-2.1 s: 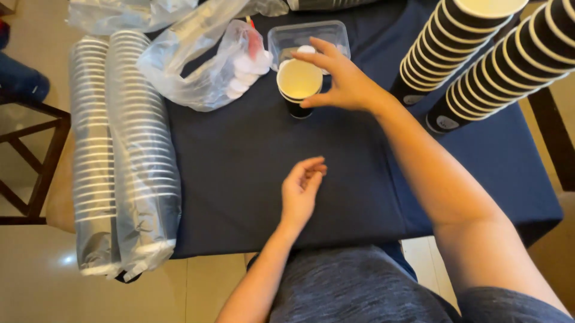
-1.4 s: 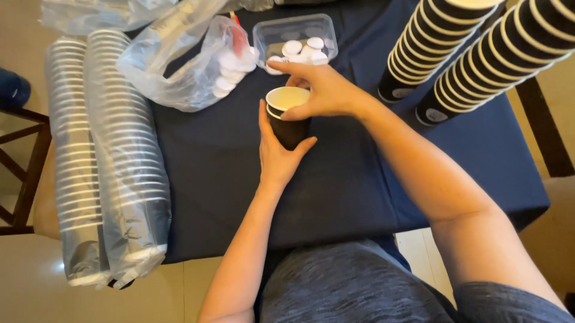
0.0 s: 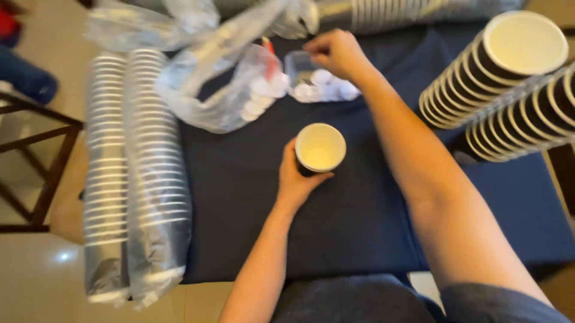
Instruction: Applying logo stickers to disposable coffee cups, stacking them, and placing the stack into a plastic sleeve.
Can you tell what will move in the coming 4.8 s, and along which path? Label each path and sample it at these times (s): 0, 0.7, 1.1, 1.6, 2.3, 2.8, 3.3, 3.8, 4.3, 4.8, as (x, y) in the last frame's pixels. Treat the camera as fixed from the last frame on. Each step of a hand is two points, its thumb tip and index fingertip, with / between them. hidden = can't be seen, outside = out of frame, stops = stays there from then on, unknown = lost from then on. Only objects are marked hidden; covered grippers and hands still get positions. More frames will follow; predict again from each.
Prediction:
black paper cup: (320, 149) (321, 147) (321, 147) (329, 137) stops
black paper cup: (311, 169) (311, 168) (312, 169) (327, 161) stops
round white logo sticker: hidden (317, 79) (350, 98) (365, 180) (353, 216) (353, 216) (351, 220) (353, 225) stops
left hand: (331, 174)/(301, 138) (331, 172)/(302, 136) (329, 174)/(303, 135) (330, 169)/(285, 126) (355, 217)/(355, 201) (357, 220)/(357, 200) (358, 223)/(355, 204) (363, 229)/(361, 210) stops
right hand: (314, 60)/(305, 49) (318, 95)/(320, 84) (353, 98)/(353, 81) (370, 183)/(376, 182) (365, 218)/(371, 196) (364, 217)/(371, 191) (367, 227)/(370, 182) (368, 230)/(365, 181) (368, 230)/(365, 186) (369, 230)/(369, 186)

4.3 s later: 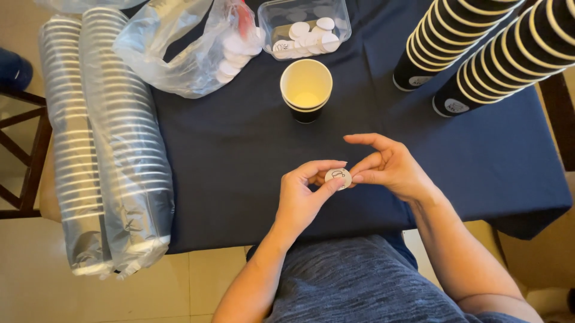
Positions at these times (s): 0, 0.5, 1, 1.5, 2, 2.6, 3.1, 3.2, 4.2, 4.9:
round white logo sticker: (338, 179) (339, 178) (340, 180) (338, 179) (338, 180) (335, 173) (333, 172) (332, 173) (337, 188) (328, 167)
left hand: (347, 180)/(345, 162) (347, 179)/(345, 161) (348, 181)/(346, 164) (346, 180)/(344, 163) (348, 180)/(347, 166) (353, 177)/(344, 157) (347, 177)/(339, 154) (348, 178)/(339, 154) (344, 180)/(347, 174) (329, 162)/(331, 163)
right hand: (353, 182)/(348, 138) (353, 181)/(352, 137) (355, 183)/(350, 127) (356, 184)/(352, 128) (354, 184)/(351, 128) (354, 179)/(352, 122) (347, 175)/(351, 125) (347, 176)/(351, 126) (350, 187)/(343, 128) (340, 164)/(324, 110)

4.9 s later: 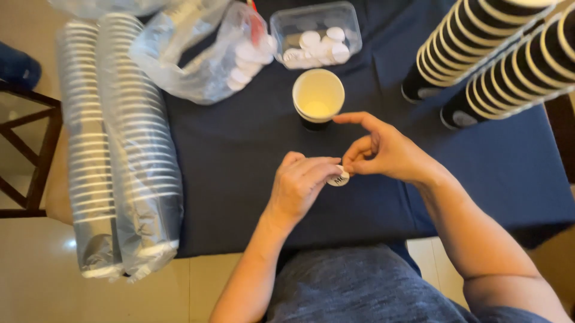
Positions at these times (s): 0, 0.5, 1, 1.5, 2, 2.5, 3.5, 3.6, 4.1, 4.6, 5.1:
black paper cup: (318, 96) (318, 96) (318, 96) (318, 96) (318, 96) (318, 96) (350, 124) (351, 132) (351, 163) (354, 157) (348, 160)
black paper cup: (316, 121) (316, 121) (316, 121) (316, 121) (316, 121) (316, 121) (303, 104) (303, 106) (307, 103) stops
round white logo sticker: (338, 176) (331, 176) (309, 177) (319, 174) (329, 166) (331, 107) (420, 21) (416, 33) (401, 71) (400, 94) (378, 161)
round white sticker backing paper: (344, 170) (303, 37) (255, 32) hidden hidden hidden hidden hidden hidden hidden hidden
left hand: (339, 171)/(342, 172) (312, 177)/(325, 177) (276, 173)/(310, 173) (281, 165)/(314, 169) (319, 159)/(323, 168) (324, 141)/(266, 97) (321, 130)/(290, 90) (314, 136)/(274, 88) (368, 184)/(341, 141) (370, 188)/(331, 139) (350, 178)/(317, 124)
right hand: (350, 172)/(334, 120) (312, 36)/(317, 3) (267, 44)/(258, 29) (335, 96)/(353, 98) (337, 166)/(345, 167) (340, 129)/(342, 111) (380, 119)/(417, 42) (381, 126)/(413, 52) (376, 160)/(401, 86) (368, 171)/(397, 107) (391, 165)/(391, 165)

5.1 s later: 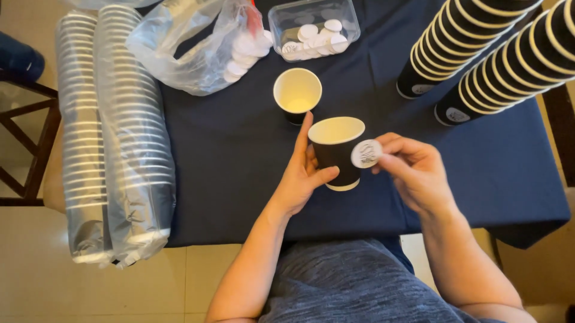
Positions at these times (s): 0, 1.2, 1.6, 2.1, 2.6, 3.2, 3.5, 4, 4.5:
black paper cup: (338, 153) (340, 154) (340, 152) (339, 153) (337, 153) (335, 153) (335, 154) (338, 157) (343, 164)
round white logo sticker: (367, 153) (350, 163) (348, 161) (346, 162) (344, 164) (342, 164) (342, 165) (343, 166) (346, 171)
left hand: (338, 171)/(307, 116) (334, 153)/(321, 122) (334, 151)/(323, 123) (347, 160)/(323, 123) (342, 153)/(321, 123) (346, 155)/(321, 123) (347, 156)/(321, 124) (347, 158)/(324, 124) (337, 152)/(331, 136)
right hand: (379, 157)/(379, 158) (357, 166)/(358, 171) (357, 166)/(357, 170) (353, 166)/(354, 170) (350, 167)/(352, 171) (348, 167)/(349, 171) (347, 165)/(350, 172) (350, 164)/(365, 160) (345, 181)/(351, 128)

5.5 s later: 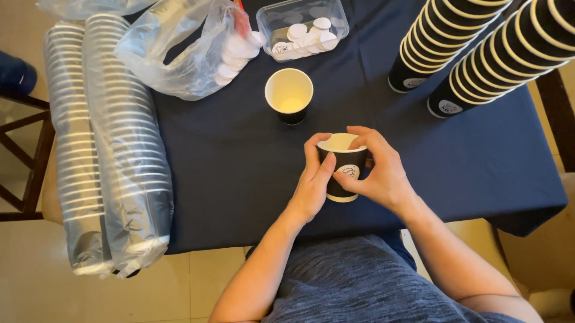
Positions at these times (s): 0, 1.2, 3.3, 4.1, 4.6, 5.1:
round white logo sticker: hidden hidden hidden (288, 47) (296, 35) (331, 99)
left hand: (332, 155)/(332, 138) (330, 157)/(332, 138) (290, 145)/(278, 126) (277, 137)/(276, 125) (277, 136)/(281, 128) (279, 139)/(283, 132)
right hand: (336, 175)/(352, 151) (338, 170)/(347, 156) outside (290, 54)/(291, 42) (299, 38)/(301, 35) (335, 99)/(339, 90)

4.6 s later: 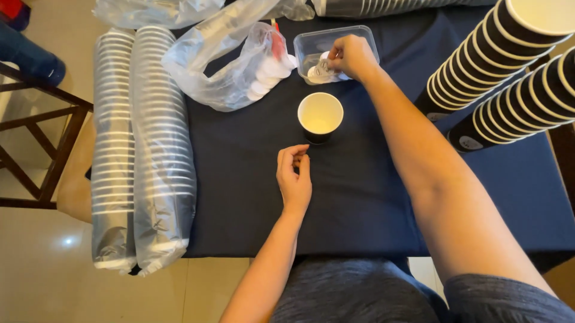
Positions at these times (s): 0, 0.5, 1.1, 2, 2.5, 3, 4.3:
round white logo sticker: (327, 63) (360, 127) (354, 191) (354, 199) stops
left hand: (303, 156)/(308, 148) (307, 160)/(311, 153) (360, 192)/(356, 176) (364, 201)/(359, 182) (364, 205)/(362, 186) stops
right hand: (330, 65)/(332, 63) (364, 128)/(368, 120) (359, 194)/(361, 179) (368, 202)/(371, 165) (369, 210)/(369, 162) (369, 210)/(369, 163) (371, 209)/(377, 154)

